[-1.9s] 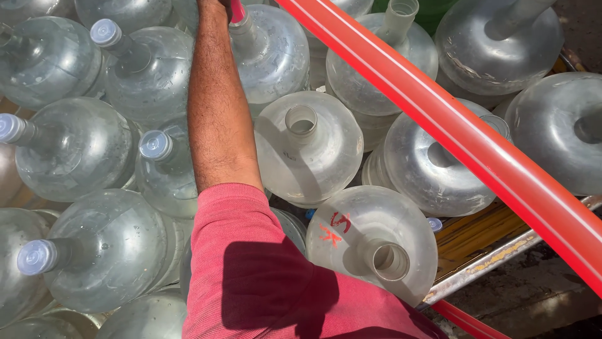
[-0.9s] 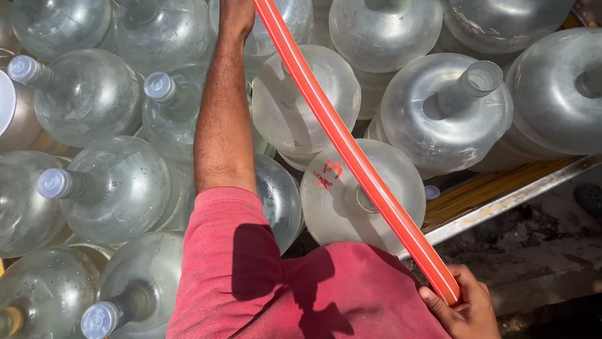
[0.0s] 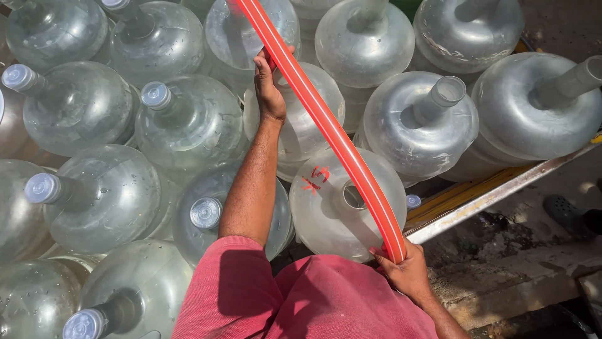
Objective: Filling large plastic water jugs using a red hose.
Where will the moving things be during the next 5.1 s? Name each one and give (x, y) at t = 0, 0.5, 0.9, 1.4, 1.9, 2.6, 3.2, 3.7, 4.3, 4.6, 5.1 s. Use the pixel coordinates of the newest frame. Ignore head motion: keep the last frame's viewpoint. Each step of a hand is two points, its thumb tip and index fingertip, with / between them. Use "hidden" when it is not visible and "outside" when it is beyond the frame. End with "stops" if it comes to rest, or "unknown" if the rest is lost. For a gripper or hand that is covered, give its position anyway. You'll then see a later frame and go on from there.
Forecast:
red hose with white stripes: (334, 137) (326, 128) (329, 129) (332, 123) (333, 123) (335, 124) (335, 125) (347, 130) (343, 139) (290, 158) (312, 118)
left hand: (256, 60)/(278, 40) (272, 65)/(274, 49) (275, 62)/(275, 45) (277, 65)/(275, 46) (278, 65)/(277, 47) (280, 64)/(279, 46) (281, 65)/(279, 47) (319, 46)/(293, 38) (324, 72)/(293, 51) (277, 57)/outside outside
right hand: (373, 253)/(382, 250) (374, 250)/(378, 239) (370, 250)/(376, 242) (373, 251)/(382, 252) (374, 250)/(385, 252) (375, 251)/(384, 253) (377, 251)/(387, 251) (376, 257)/(385, 258) (378, 263)/(387, 262) (338, 286)/(346, 264) (309, 227)/(329, 194)

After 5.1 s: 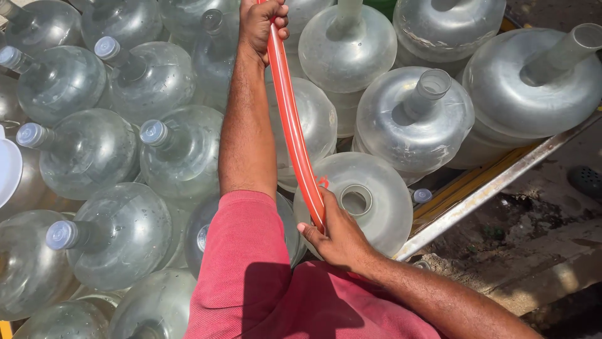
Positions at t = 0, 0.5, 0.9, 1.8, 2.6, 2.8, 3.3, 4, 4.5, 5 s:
red hose with white stripes: (291, 122) (302, 134) (299, 146) (303, 152) (431, 46) (441, 26) (420, 45) (390, 34) stops
left hand: (281, 8)/(276, 1) (290, 29)/(279, 7) (285, 37)/(257, 10) (294, 81)/(275, 66) outside outside outside outside stops
right hand: (302, 226)/(319, 192) (358, 293)/(353, 251) (353, 273)/(364, 259) (342, 255)/(352, 244) (486, 137)/(515, 115) (493, 122)/(510, 112) (456, 105)/(471, 79) (402, 88)/(424, 72) stops

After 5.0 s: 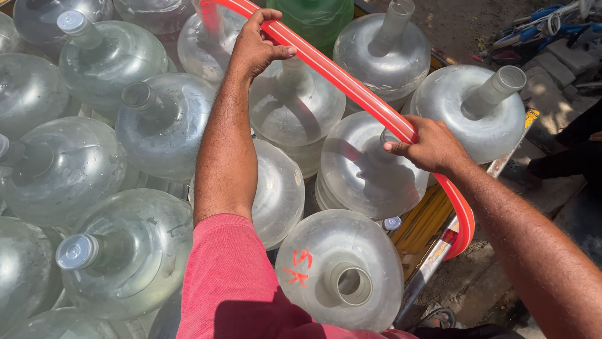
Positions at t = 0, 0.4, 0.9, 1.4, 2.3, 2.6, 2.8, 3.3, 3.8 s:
right hand: (382, 150)/(397, 124) (381, 149)/(405, 120) (383, 148)/(408, 123) (384, 149)/(410, 125) (386, 151)/(412, 128) stops

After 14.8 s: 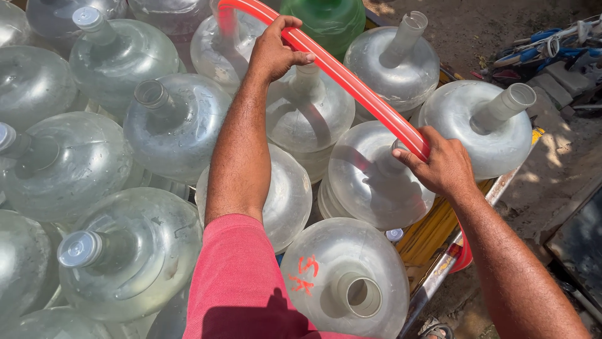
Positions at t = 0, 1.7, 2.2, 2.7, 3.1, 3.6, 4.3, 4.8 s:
red hose with white stripes: (362, 93) (371, 107) (381, 110) (393, 114) (342, 83) (340, 75) (366, 109) (355, 102)
pale blue jug cap: (394, 234) (394, 234) (394, 234) hidden hidden hidden (342, 122) (122, 88)
right hand: (390, 156)/(413, 141) (381, 146)/(407, 128) unknown

